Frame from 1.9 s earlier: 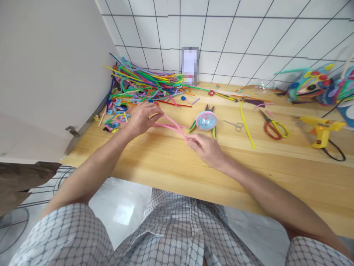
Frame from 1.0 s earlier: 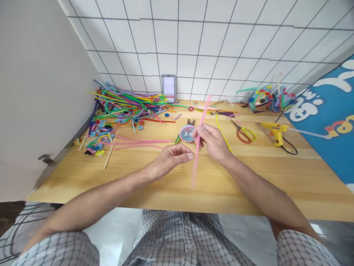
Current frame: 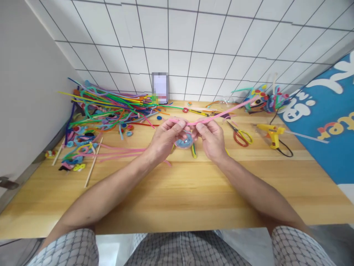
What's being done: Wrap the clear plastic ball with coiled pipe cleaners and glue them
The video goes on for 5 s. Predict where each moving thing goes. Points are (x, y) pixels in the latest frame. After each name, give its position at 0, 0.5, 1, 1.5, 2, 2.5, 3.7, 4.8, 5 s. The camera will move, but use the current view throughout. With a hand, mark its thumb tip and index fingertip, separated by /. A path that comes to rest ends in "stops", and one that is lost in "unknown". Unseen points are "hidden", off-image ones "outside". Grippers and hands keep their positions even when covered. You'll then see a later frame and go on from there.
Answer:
pink pipe cleaner: (213, 117) (223, 126) (230, 127) (226, 129) (221, 133) (219, 131) (196, 125) (194, 135) (191, 137)
left hand: (189, 121)/(185, 125) (183, 119)/(180, 127) (185, 122)/(183, 127) (186, 125)/(185, 129) (186, 127)/(184, 131) (189, 130)/(187, 136) (195, 147)/(190, 149) (190, 140)/(184, 146) (191, 140)/(183, 145)
right hand: (196, 123)/(195, 123) (196, 126)/(195, 124) (207, 122)/(205, 123) (197, 128)/(197, 127) (195, 131)/(195, 130) (194, 131)/(194, 130) (192, 136)/(194, 140) (192, 138)/(191, 133) (194, 136)/(192, 128)

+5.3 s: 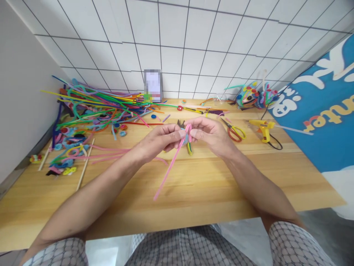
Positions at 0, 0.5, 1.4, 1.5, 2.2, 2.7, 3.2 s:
pink pipe cleaner: (181, 143) (183, 144) (184, 145) (183, 144) (185, 142) (184, 142) (182, 135)
left hand: (190, 133)/(179, 143) (191, 129)/(182, 142) (190, 131)/(183, 141) (187, 127)/(183, 140) (189, 130)/(183, 140) (190, 131)/(181, 139) (186, 127)/(179, 133)
right hand: (188, 132)/(185, 126) (187, 132)/(187, 127) (188, 131)/(191, 134) (189, 129)/(192, 132) (191, 128)/(194, 130) (191, 127)/(188, 125) (197, 120)/(193, 121)

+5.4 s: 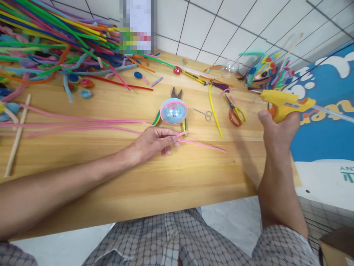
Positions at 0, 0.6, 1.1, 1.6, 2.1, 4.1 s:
yellow hot glue gun: (284, 103) (226, 129) (223, 129) (222, 130) (222, 130) (269, 115)
right hand: (259, 110)/(270, 111) (217, 132)/(216, 129) (216, 134)/(214, 132) (216, 134)/(216, 132) (216, 134)/(214, 133) (264, 123)/(271, 121)

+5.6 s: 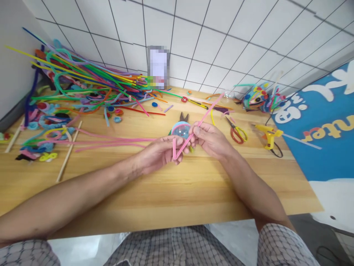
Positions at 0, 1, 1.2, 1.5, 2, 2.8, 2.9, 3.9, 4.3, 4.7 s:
pink pipe cleaner: (191, 136) (189, 139) (185, 140) (181, 143) (179, 145) (193, 129) (194, 130) (192, 134) (189, 136) (188, 138)
left hand: (186, 141)/(183, 148) (191, 153)/(184, 158) (192, 158)/(188, 161) (192, 162)/(189, 162) (190, 164)/(186, 165) (182, 137)/(178, 146) (183, 138)/(177, 147) (185, 141)/(180, 145) (184, 146)/(182, 151) (184, 148)/(181, 155)
right hand: (192, 128)/(191, 134) (188, 138)/(186, 142) (183, 144)/(186, 149) (181, 149)/(183, 154) (179, 153)/(181, 152) (190, 133)/(190, 131) (191, 132)/(191, 131) (188, 136)/(189, 136) (185, 141)/(187, 140) (183, 142)/(187, 143)

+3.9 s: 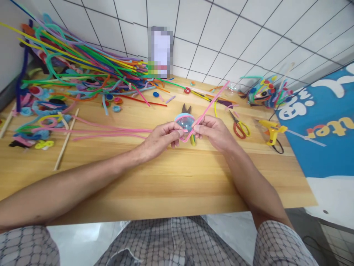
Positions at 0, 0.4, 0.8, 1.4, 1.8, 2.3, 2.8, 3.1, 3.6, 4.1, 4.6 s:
pink pipe cleaner: (196, 126) (193, 128) (192, 130) (191, 131) stops
left hand: (188, 132)/(183, 137) (187, 138)/(185, 144) (187, 141)/(183, 147) (187, 140)/(184, 148) (186, 141)/(185, 147) (185, 141)/(185, 146) (186, 142)/(187, 144) (188, 143)/(188, 145) (185, 142)/(187, 145) (186, 141)/(188, 146) (183, 143)/(185, 147)
right hand: (191, 128)/(193, 128) (188, 133)/(190, 132) (186, 133)/(190, 135) (186, 134)/(189, 136) stops

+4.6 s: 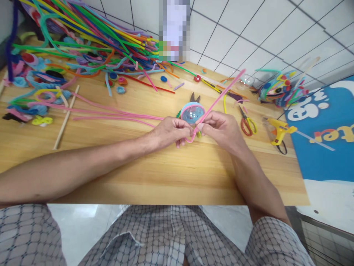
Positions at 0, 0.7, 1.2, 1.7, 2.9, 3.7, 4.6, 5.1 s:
pink pipe cleaner: (200, 123) (196, 142) (194, 141) (198, 128) (201, 128) (196, 121) (195, 123) (193, 129)
left hand: (191, 133)/(192, 137) (187, 127)/(187, 132) (188, 120)/(188, 125) (192, 111)/(191, 120) (198, 116)/(196, 123) (198, 117)/(195, 125) (201, 120)/(197, 125) (197, 123)/(192, 127)
right hand: (195, 126)/(197, 127) (193, 130)/(185, 132) (191, 128)/(188, 126) (198, 118)/(206, 113) (197, 119)/(193, 112) (195, 121)/(195, 120) (194, 122)/(196, 124) (193, 126)/(196, 126)

